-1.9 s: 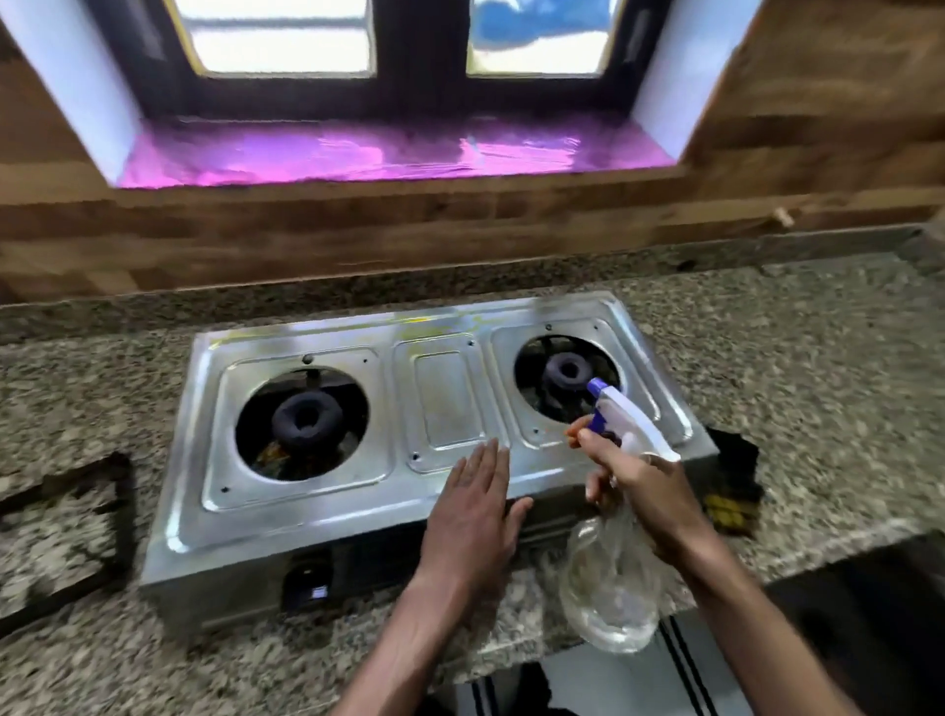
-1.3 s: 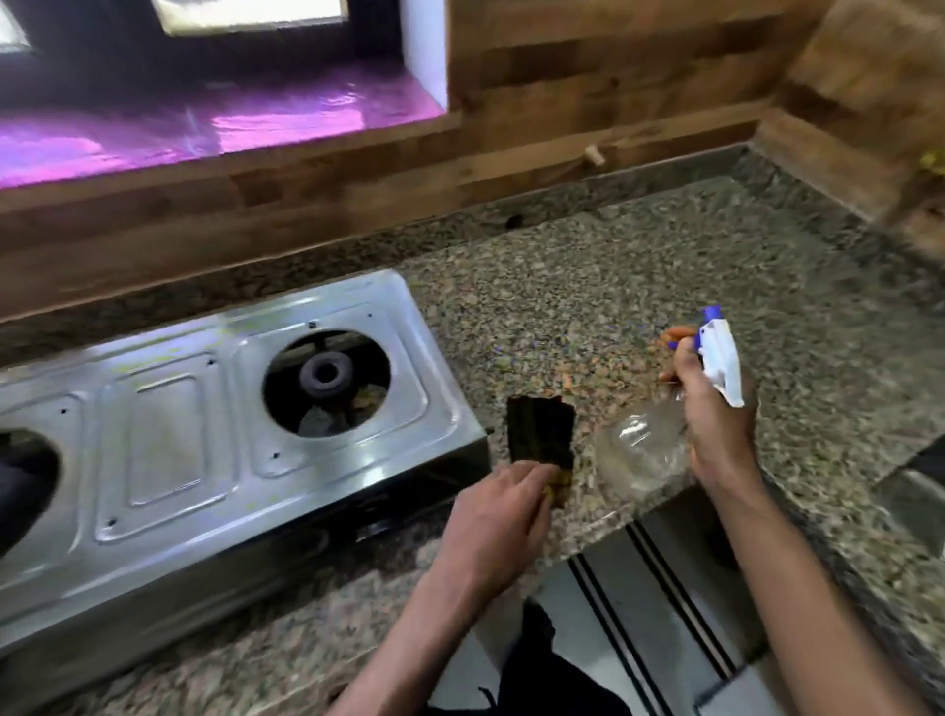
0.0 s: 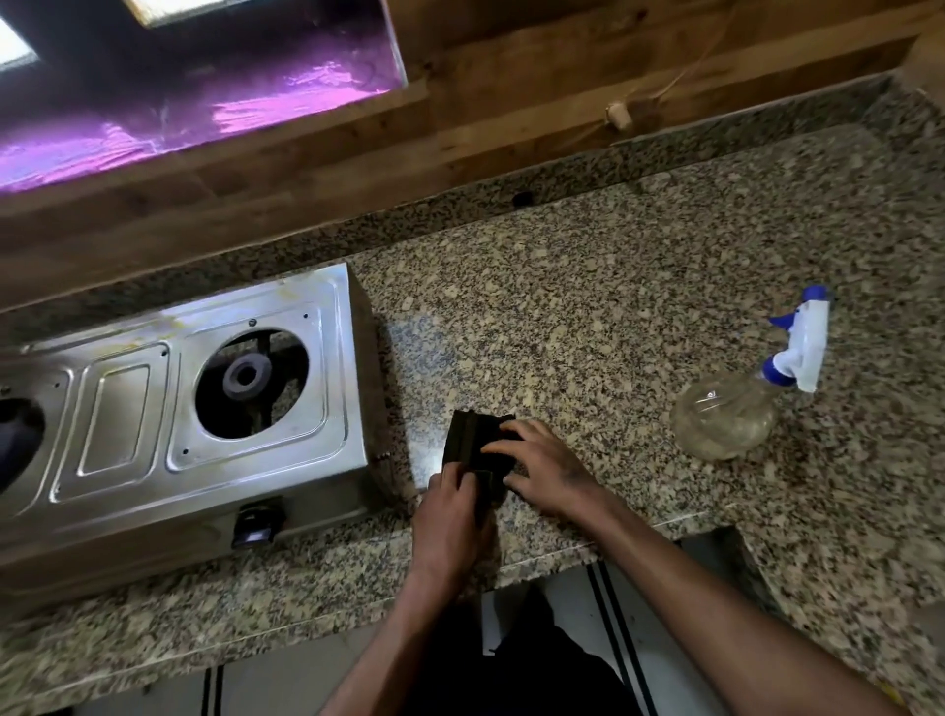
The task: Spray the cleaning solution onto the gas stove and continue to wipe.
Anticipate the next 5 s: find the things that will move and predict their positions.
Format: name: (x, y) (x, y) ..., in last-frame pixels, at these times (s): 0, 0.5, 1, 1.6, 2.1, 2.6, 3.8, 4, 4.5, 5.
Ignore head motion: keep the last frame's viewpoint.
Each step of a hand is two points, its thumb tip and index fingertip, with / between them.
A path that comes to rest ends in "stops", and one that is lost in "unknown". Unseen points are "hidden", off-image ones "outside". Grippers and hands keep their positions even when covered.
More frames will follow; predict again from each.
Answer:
black and yellow cloth: (477, 450) (481, 468) (406, 472) (87, 498) (123, 381) (127, 344) (73, 430) (65, 420) (100, 445) (135, 473)
left hand: (489, 513)/(475, 491) (458, 460)/(454, 461) (361, 461)/(367, 452) (71, 491)/(65, 481) (51, 488)/(61, 451) (41, 495)/(50, 457) outside outside/(0, 445) (49, 482)/(67, 446) (75, 470)/(71, 432)
right hand: (505, 474)/(483, 441) (501, 443)/(495, 443) (424, 432)/(422, 427) (142, 439)/(137, 435) (97, 412)/(140, 360) (120, 385)/(133, 346) (87, 487)/(76, 444) (43, 473)/(63, 423) (78, 498)/(103, 447) (135, 534)/(140, 480)

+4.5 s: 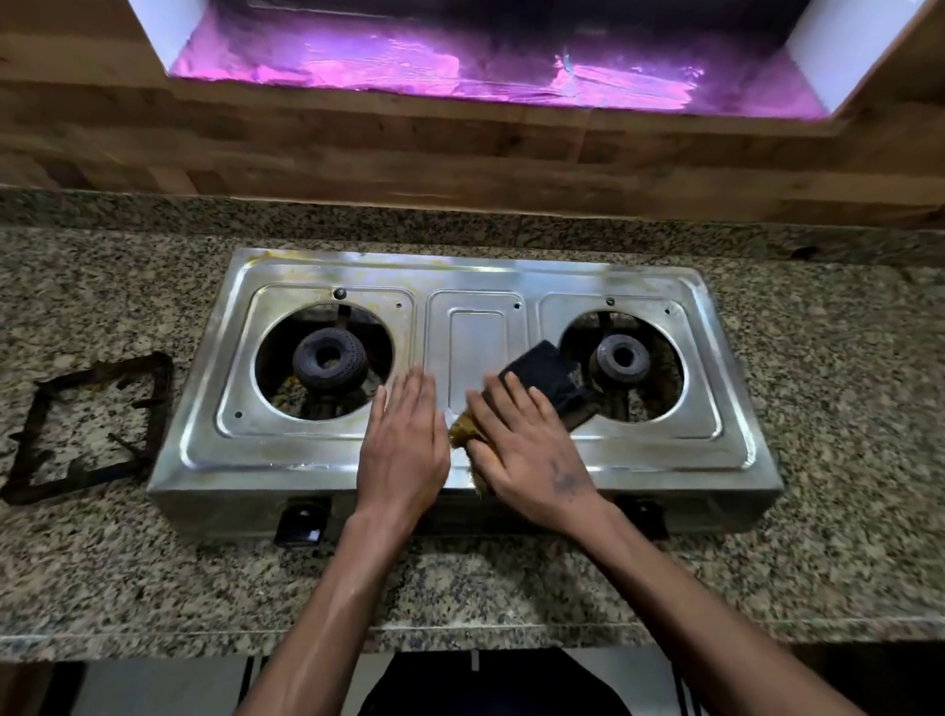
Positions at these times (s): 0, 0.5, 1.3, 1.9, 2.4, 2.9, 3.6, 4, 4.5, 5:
black and yellow cloth: (529, 396) (591, 439) (713, 405) (695, 389) (622, 282) (638, 277) (645, 280) (675, 284) (666, 293) (695, 412)
left hand: (435, 414)/(425, 377) (452, 408)/(440, 365) (506, 408)/(484, 359) (519, 381)/(496, 335) stops
right hand: (471, 441)/(471, 391) (547, 498)/(535, 440) (677, 411)/(690, 367) (696, 385)/(705, 345) (588, 285)/(584, 249) (599, 264)/(614, 238) (601, 266)/(610, 240) (646, 283)/(646, 252) (658, 291)/(662, 261) (704, 409)/(703, 366)

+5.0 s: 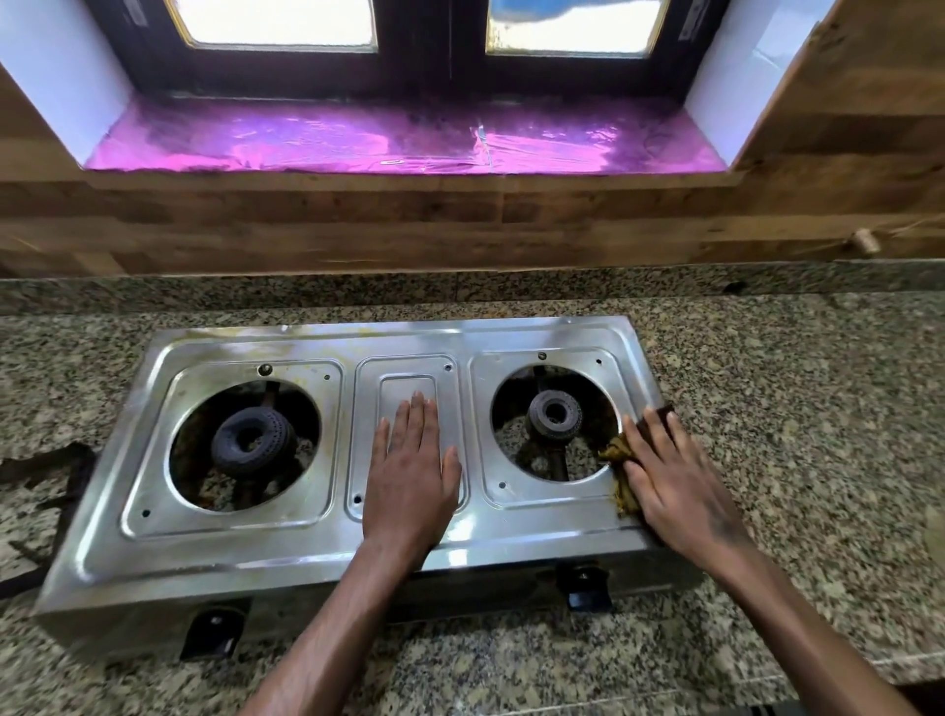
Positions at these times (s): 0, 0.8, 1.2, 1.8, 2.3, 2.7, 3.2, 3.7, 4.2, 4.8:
black and yellow cloth: (629, 464) (674, 510) (663, 476) (657, 490) (463, 422) (464, 351) (497, 341) (463, 349) (460, 353) (447, 402)
left hand: (449, 446)/(426, 396) (450, 449)/(427, 399) (452, 450)/(427, 399) (450, 450)/(427, 400) (396, 467)/(391, 426) (391, 467)/(387, 423) (390, 467)/(387, 421) (389, 468)/(387, 422) (384, 467)/(381, 419) (368, 461)/(365, 424)
right hand: (634, 461)/(634, 415) (636, 532)/(634, 477) (610, 501)/(607, 446) (617, 512)/(619, 452) (420, 452)/(420, 407) (416, 376)/(422, 339) (453, 349)/(456, 314) (416, 361)/(427, 323) (411, 376)/(418, 338) (397, 437)/(405, 390)

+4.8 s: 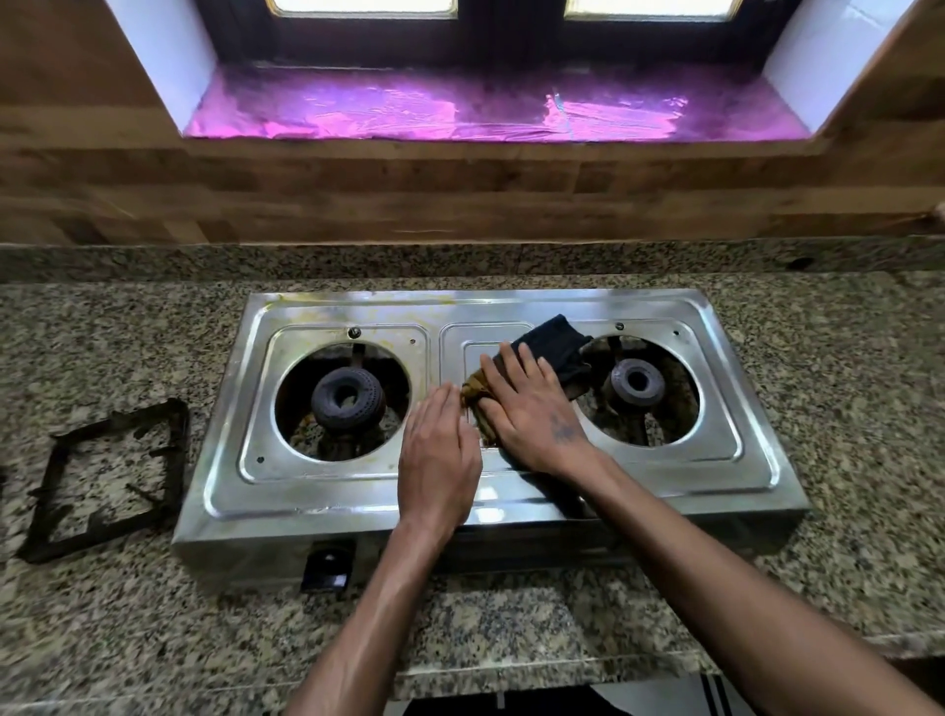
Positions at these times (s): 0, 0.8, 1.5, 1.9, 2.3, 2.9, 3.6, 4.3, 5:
black and yellow cloth: (532, 366) (557, 431) (551, 426) (478, 380) (437, 307) (450, 306) (467, 338) (430, 342) (377, 454)
left hand: (463, 417)/(453, 385) (466, 420)/(457, 382) (448, 426)/(440, 390) (289, 427)/(266, 391) (275, 422)/(257, 383) (275, 420)/(255, 379) (272, 420)/(254, 379) (271, 423)/(254, 381) (256, 418)/(248, 379)
right hand: (486, 397)/(486, 355) (526, 454)/(523, 408) (519, 466)/(499, 419) (426, 411)/(422, 371) (387, 310)/(399, 277) (392, 291)/(415, 266) (422, 355)/(426, 321) (381, 377)/(374, 342) (326, 495)/(322, 436)

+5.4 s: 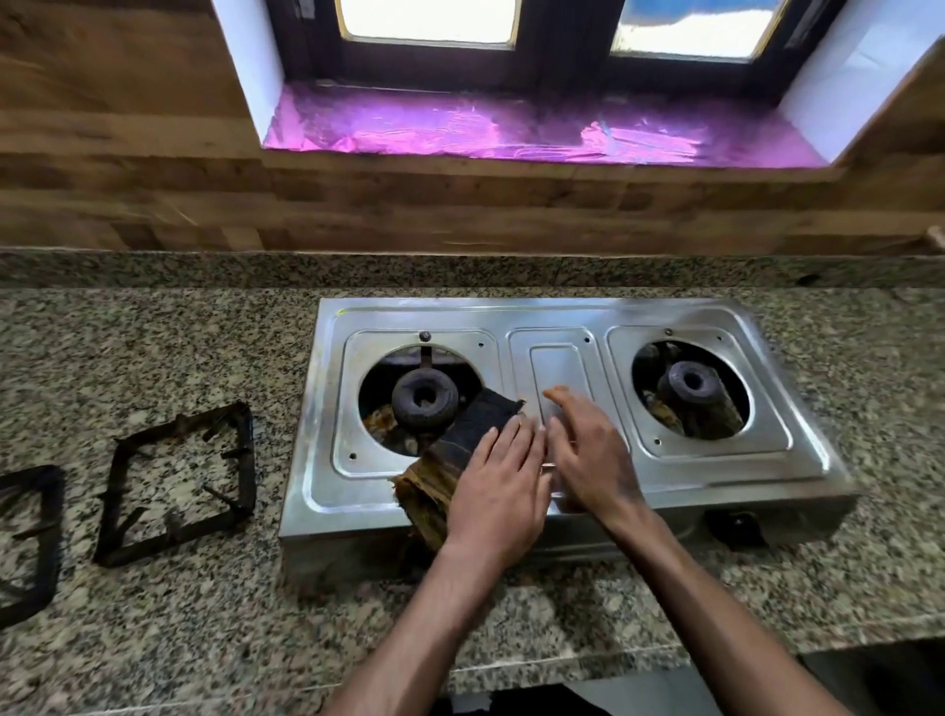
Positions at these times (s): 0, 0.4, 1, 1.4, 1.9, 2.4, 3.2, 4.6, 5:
black and yellow cloth: (455, 461) (316, 481) (323, 445) (337, 359) (337, 361) (388, 312) (370, 317) (372, 487) (411, 498)
left hand: (550, 473)/(535, 432) (404, 470)/(388, 424) (364, 455)/(352, 404) (363, 377)/(350, 332) (353, 391)/(347, 346) (423, 325)/(443, 292) (393, 336)/(419, 306) (413, 517)/(430, 454) (330, 450)/(352, 411)
right hand: (552, 421)/(544, 394) (533, 432)/(528, 407) (533, 433)/(529, 406) (533, 431)/(529, 406) (532, 430)/(527, 407) (533, 430)/(528, 407) (533, 428)/(527, 406) (533, 432)/(527, 406) (426, 473)/(408, 438)

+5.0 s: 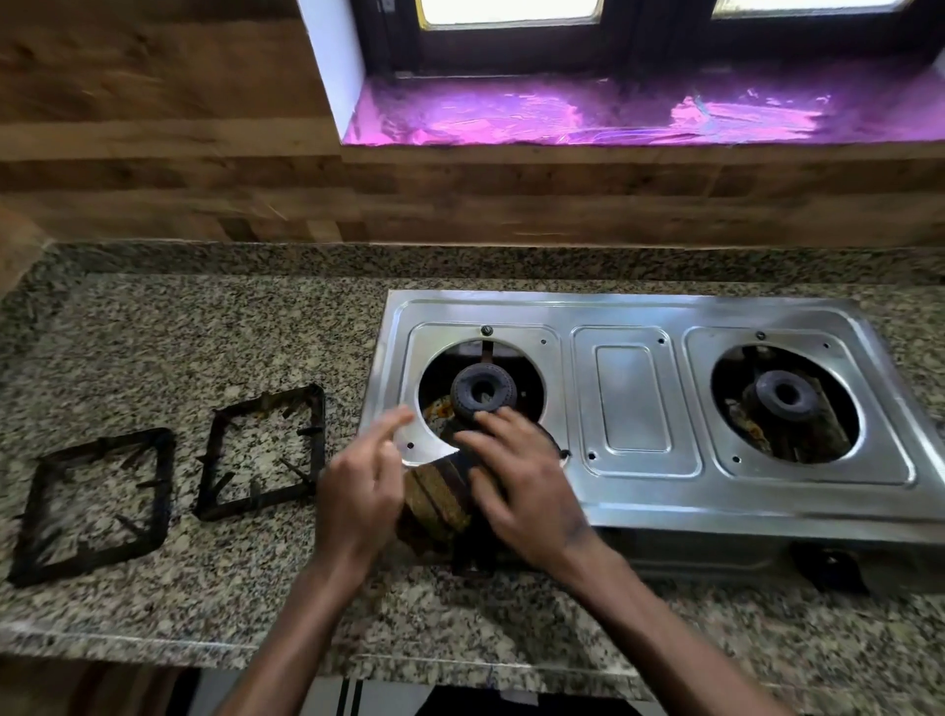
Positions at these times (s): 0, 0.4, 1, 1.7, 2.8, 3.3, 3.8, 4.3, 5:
black and yellow cloth: (461, 495) (614, 461) (620, 343) (516, 300) (557, 334) (554, 336) (566, 348) (598, 431) (626, 407)
left hand: (385, 442)/(408, 405) (428, 410)/(413, 366) stops
right hand: (477, 472)/(462, 434) (581, 459)/(576, 411) (571, 333)/(594, 301) (466, 293)/(479, 261) (510, 348)/(506, 305) (510, 352)/(504, 307) (522, 360)/(522, 315) (554, 433)/(546, 387) (577, 408)/(577, 366)

